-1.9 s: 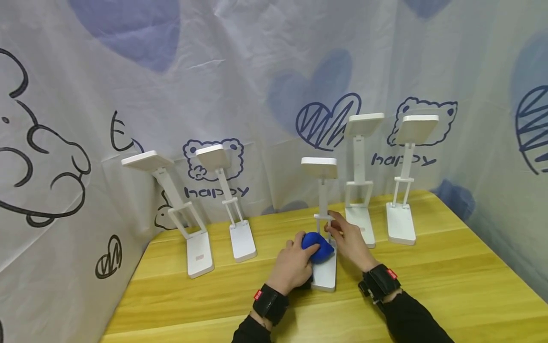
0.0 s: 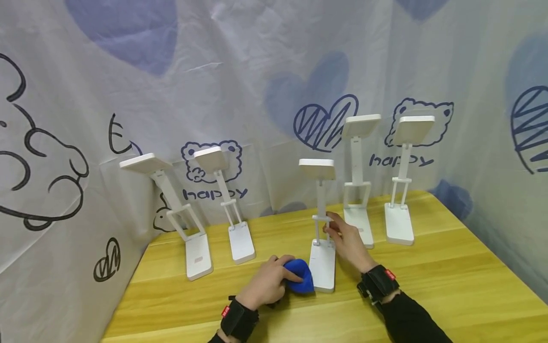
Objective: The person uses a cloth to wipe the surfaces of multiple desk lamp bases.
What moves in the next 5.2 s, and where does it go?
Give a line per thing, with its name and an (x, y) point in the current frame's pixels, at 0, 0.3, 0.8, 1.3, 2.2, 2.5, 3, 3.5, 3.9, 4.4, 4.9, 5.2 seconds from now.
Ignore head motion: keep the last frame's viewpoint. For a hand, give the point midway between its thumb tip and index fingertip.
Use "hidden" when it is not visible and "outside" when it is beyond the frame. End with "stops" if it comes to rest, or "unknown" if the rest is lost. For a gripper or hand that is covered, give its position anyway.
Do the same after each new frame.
white folding desk lamp: (322, 218) (322, 218) (322, 218) (322, 218) (322, 218) (322, 218) (322, 218) (322, 218) (319, 214) (317, 209) (315, 203) (315, 199)
right hand: (320, 219) (320, 219) (322, 229) (324, 236) (314, 254) (311, 260) (308, 269) (308, 271) (311, 265) (312, 258) (311, 250) (311, 246)

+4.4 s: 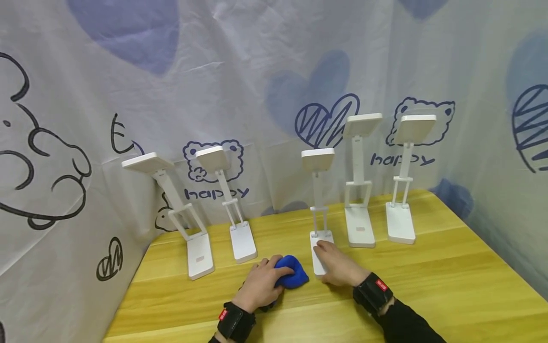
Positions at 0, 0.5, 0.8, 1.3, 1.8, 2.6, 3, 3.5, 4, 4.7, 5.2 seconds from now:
blue cloth: (291, 272) (292, 273) (291, 273) (291, 273) (282, 277) (255, 283) (250, 285) (243, 290) stops
white folding desk lamp: (319, 209) (317, 203) (316, 199) (316, 192) stops
white folding desk lamp: (230, 202) (230, 202) (230, 202) (230, 202) (230, 202) (230, 202) (230, 202) (230, 202) (230, 202) (231, 202) (245, 205)
left hand: (288, 273) (288, 272) (288, 273) (288, 273) (278, 277) (253, 283) (248, 285) (241, 291) stops
right hand: (314, 257) (313, 249) (312, 245) (311, 238) (311, 236) (304, 237) (279, 246) (251, 258) (242, 260) (242, 257) (252, 261)

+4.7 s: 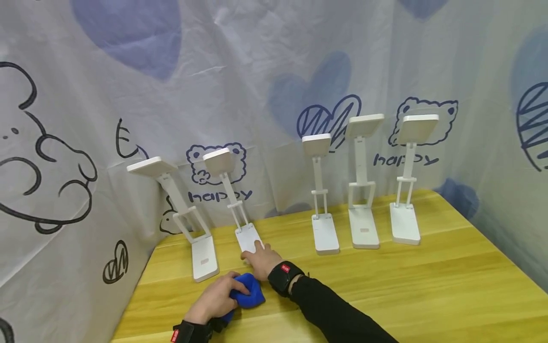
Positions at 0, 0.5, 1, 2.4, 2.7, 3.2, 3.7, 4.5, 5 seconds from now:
blue cloth: (247, 292) (248, 292) (248, 291) (249, 291) (250, 291) (250, 290) (250, 291) (273, 261) (286, 260)
white folding desk lamp: (235, 204) (248, 207) (262, 211) (283, 215) (282, 216) (282, 223) stops
left hand: (244, 294) (244, 293) (244, 293) (243, 291) (243, 291) (243, 291) (243, 291) (272, 260) (284, 258)
right hand: (246, 259) (256, 263) (271, 271) (290, 230) (287, 230) (288, 236) (293, 251) (292, 228) (287, 224)

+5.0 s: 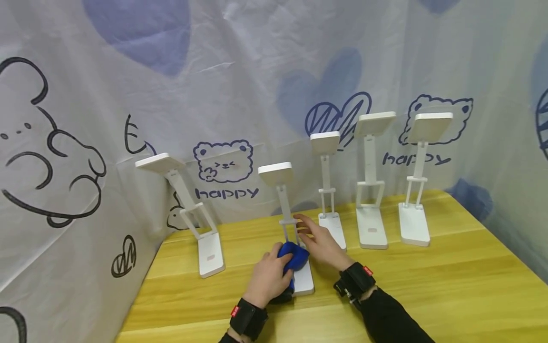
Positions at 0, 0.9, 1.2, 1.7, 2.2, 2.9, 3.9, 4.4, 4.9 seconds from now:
blue cloth: (292, 259) (294, 256) (295, 256) (297, 262) (293, 275) (288, 255) (298, 261) (295, 276) (279, 273)
left hand: (290, 257) (292, 254) (293, 255) (292, 262) (286, 275) (287, 254) (295, 261) (288, 274) (274, 272)

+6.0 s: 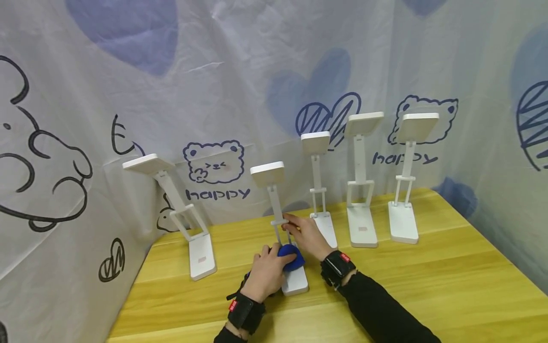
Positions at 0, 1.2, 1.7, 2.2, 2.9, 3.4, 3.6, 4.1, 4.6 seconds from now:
blue cloth: (289, 258) (269, 265) (284, 255) (288, 262) (284, 278) (266, 275) (267, 268) (269, 256) (285, 252)
left hand: (287, 258) (264, 263) (283, 252) (286, 261) (277, 276) (261, 273) (262, 265) (266, 255) (282, 251)

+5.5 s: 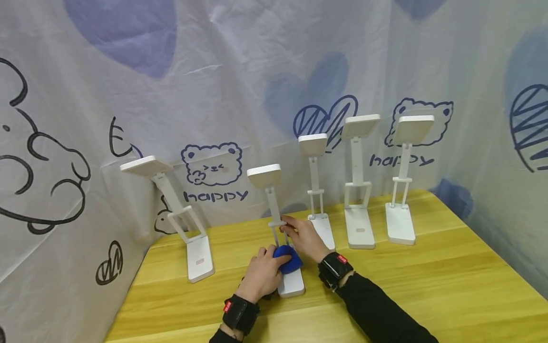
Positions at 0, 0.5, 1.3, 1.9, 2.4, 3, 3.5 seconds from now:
blue cloth: (287, 259) (286, 271) (274, 280) (263, 263) (279, 254) (285, 259) (285, 277)
left hand: (283, 258) (281, 268) (266, 277) (261, 261) (277, 253) (282, 258) (279, 273)

